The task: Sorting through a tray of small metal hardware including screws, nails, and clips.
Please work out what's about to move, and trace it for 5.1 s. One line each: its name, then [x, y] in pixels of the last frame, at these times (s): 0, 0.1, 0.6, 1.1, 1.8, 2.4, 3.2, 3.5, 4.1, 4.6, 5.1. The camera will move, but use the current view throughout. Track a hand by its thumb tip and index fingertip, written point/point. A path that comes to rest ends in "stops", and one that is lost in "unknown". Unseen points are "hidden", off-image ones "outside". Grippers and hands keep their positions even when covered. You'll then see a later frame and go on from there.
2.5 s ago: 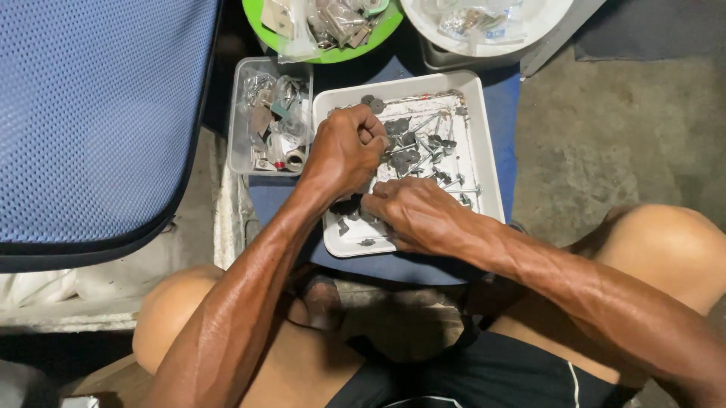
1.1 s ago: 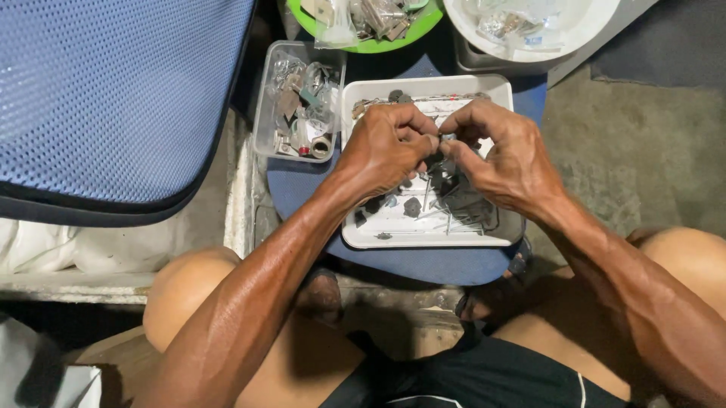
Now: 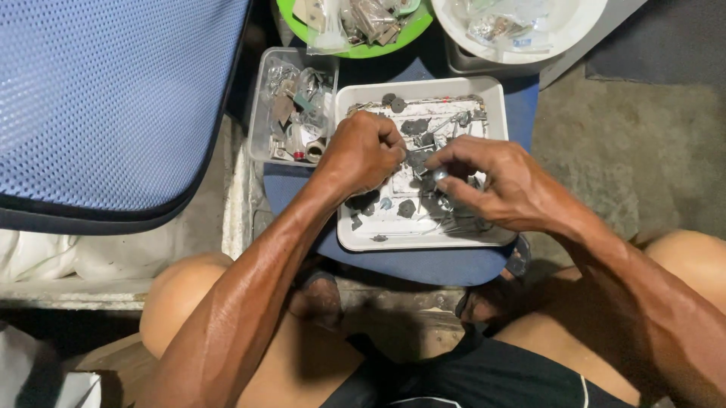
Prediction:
silver roofing nail: [438, 175] [442, 160] [431, 160] [460, 138] hidden hidden hidden hidden hidden hidden hidden
silver roofing nail: hidden hidden hidden hidden [425, 189] [434, 144] [448, 141] [455, 158] hidden hidden hidden
dark rubber washer: hidden hidden hidden hidden hidden [423, 135] [441, 140] [451, 158] hidden hidden hidden
left hand: [395, 153]/[400, 159] [396, 154]/[406, 155] [405, 158]/[413, 154] [423, 143]/[425, 141] [390, 146]/[393, 144] [419, 135]/[422, 134] [433, 142]/[445, 138] [435, 159]/[450, 156] [369, 159]/[384, 156] [388, 139]/[392, 140] [425, 146]/[437, 146]
right hand: [448, 182]/[438, 175] [452, 169]/[440, 156] [436, 165]/[431, 150] [467, 144]/[473, 134] [435, 186]/[428, 184] [448, 154]/[442, 151] [451, 156]/[435, 129] [452, 164]/[445, 151] [440, 186]/[432, 183] [456, 166]/[457, 169] [449, 160]/[458, 173]

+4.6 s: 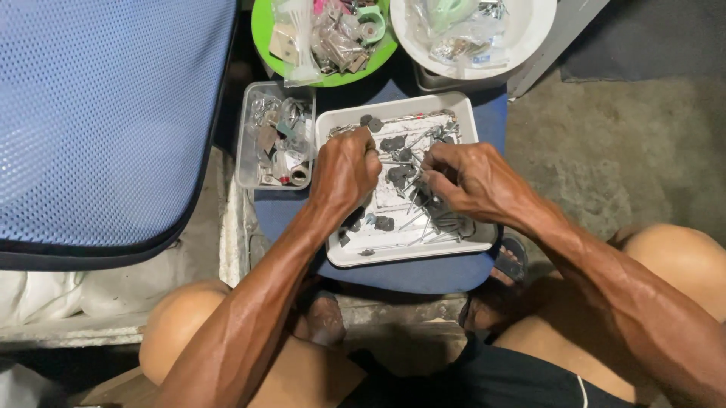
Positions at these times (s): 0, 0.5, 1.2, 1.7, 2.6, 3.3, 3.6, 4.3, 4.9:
silver roofing nail: hidden hidden hidden hidden [431, 150] [417, 159] [425, 161] hidden hidden
left hand: [366, 157]/[371, 158] [398, 161]/[409, 161] [405, 165]/[414, 159] [404, 223]/[402, 223] [385, 154]/[387, 146] [399, 163]/[407, 153] [409, 161]/[415, 155] [361, 177]/[363, 168] [389, 151]/[394, 145]
right hand: [430, 178]/[431, 180] [422, 173]/[432, 184] [423, 164]/[416, 154] [439, 161]/[436, 155] [438, 153]/[434, 145] [421, 171]/[419, 151] [432, 161]/[434, 154] [441, 212]/[415, 204] [436, 211]/[428, 204]

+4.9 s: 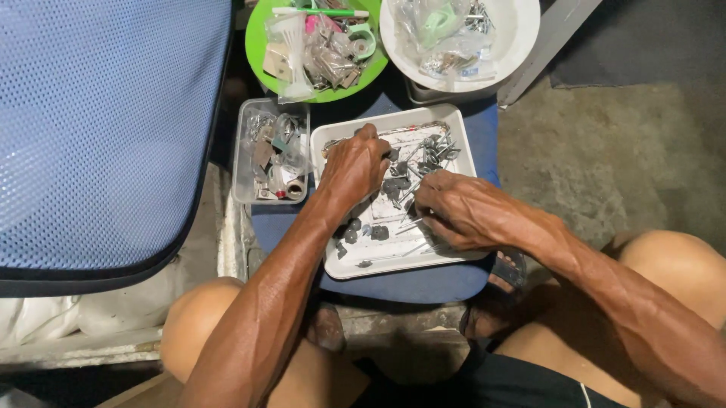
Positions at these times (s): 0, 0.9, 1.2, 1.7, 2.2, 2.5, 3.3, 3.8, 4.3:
silver roofing nail: [412, 223] [414, 173] [409, 165] hidden hidden hidden hidden hidden hidden
dark rubber washer: [391, 154] [406, 167] [407, 154] hidden hidden hidden hidden hidden hidden
dark rubber washer: hidden hidden hidden hidden hidden hidden [407, 153] [410, 163] [420, 161]
left hand: [383, 161]/[388, 155] [403, 171]/[406, 164] [397, 159]/[407, 147] [392, 166]/[399, 159] [341, 156]/[351, 155] [374, 150]/[371, 141] [403, 159]/[404, 159] [407, 165]/[413, 170] [409, 163]/[418, 163]
right hand: [431, 220]/[423, 213] [426, 180]/[428, 179] [421, 184]/[418, 145] [434, 176]/[437, 154] [434, 248]/[428, 244] [431, 216]/[426, 210] [431, 175]/[437, 172] [428, 180]/[435, 179] [421, 169]/[418, 145]

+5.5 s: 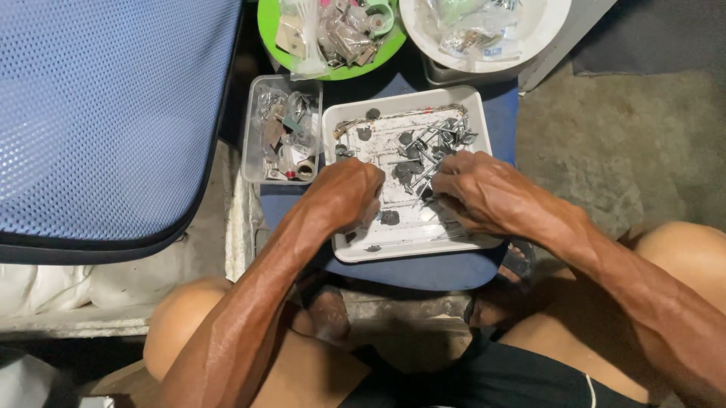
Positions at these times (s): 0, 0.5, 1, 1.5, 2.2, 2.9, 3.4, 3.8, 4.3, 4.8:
silver roofing nail: hidden hidden [425, 187] [420, 177] [415, 156] [453, 125] hidden hidden hidden hidden
dark rubber washer: hidden hidden [399, 182] [415, 169] [411, 153] hidden hidden hidden hidden hidden
dark rubber washer: hidden hidden hidden hidden hidden hidden hidden [401, 192] [404, 179] [410, 174]
left hand: [369, 213]/[368, 211] [385, 224]/[376, 219] [389, 182]/[394, 181] [403, 176]/[416, 168] [404, 160]/[415, 150] [360, 195]/[361, 193] [386, 204]/[397, 201] [393, 199]/[394, 200] [394, 184]/[400, 181] [409, 178]/[409, 173]
right hand: [452, 208]/[442, 205] [455, 190]/[444, 183] [442, 195]/[440, 198] [433, 188]/[435, 194] [420, 170]/[428, 143] [454, 130]/[459, 121] [461, 223]/[460, 220] [479, 231]/[469, 226] [455, 239]/[454, 230] [433, 197]/[446, 200]

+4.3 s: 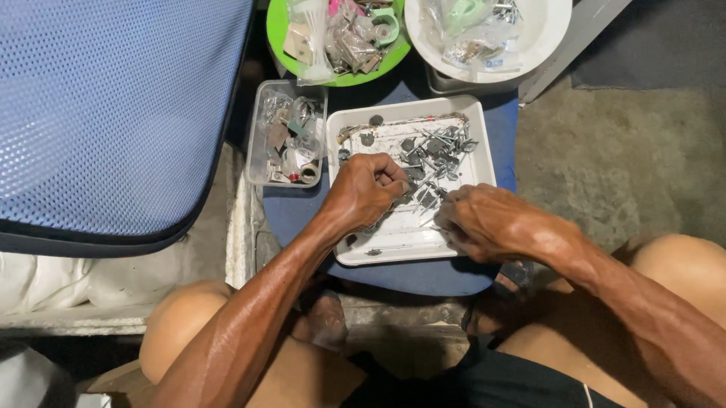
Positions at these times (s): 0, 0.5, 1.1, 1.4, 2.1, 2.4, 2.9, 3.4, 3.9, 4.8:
silver roofing nail: hidden [424, 188] [424, 181] [423, 160] hidden hidden hidden hidden hidden hidden
dark rubber washer: [406, 184] [413, 179] [417, 174] [417, 160] hidden hidden hidden hidden hidden hidden
silver roofing nail: hidden hidden hidden hidden hidden hidden hidden hidden [428, 180] [423, 163]
dark rubber washer: hidden hidden hidden hidden hidden hidden [398, 170] [400, 166] [417, 168] [421, 158]
left hand: [396, 189]/[402, 186] [411, 183]/[412, 178] [412, 179]/[419, 181] [411, 167]/[417, 163] [384, 178]/[387, 171] [394, 184]/[399, 178] [389, 173]/[392, 175] [391, 171]/[397, 163] [409, 172]/[413, 163] [412, 168]/[421, 158]
right hand: [456, 244]/[454, 235] [435, 202]/[447, 206] [437, 184]/[444, 191] [422, 172]/[421, 143] [450, 150]/[450, 118] [433, 193]/[417, 184] [437, 173]/[440, 168] [455, 225]/[456, 230] [440, 185]/[443, 187] [428, 179]/[426, 152]

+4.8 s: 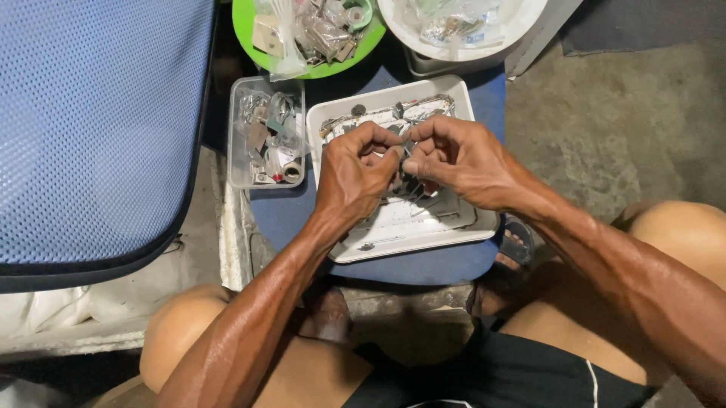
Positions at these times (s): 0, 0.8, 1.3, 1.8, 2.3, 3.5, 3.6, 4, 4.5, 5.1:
silver roofing nail: hidden hidden [428, 166] [412, 164] [406, 145] hidden hidden hidden hidden hidden
silver roofing nail: hidden hidden hidden hidden hidden hidden hidden hidden [422, 165] [426, 146]
dark rubber washer: hidden hidden hidden hidden hidden hidden hidden hidden [406, 159] [385, 153]
left hand: [394, 158]/[403, 147] [391, 188]/[392, 184] [379, 155]/[385, 143] [391, 162]/[400, 155] [390, 154]/[399, 144] [399, 180]/[399, 171] [398, 180]/[398, 174] [402, 179]/[398, 182] [396, 165]/[401, 156] [384, 158]/[390, 150]
right hand: [412, 168]/[408, 140] [448, 205]/[437, 204] [439, 171]/[443, 167] [430, 169]/[434, 171] [417, 164]/[410, 141] [467, 202]/[450, 186] [459, 195]/[444, 181] [452, 184]/[445, 175] [433, 171]/[438, 173] [440, 158]/[445, 157]

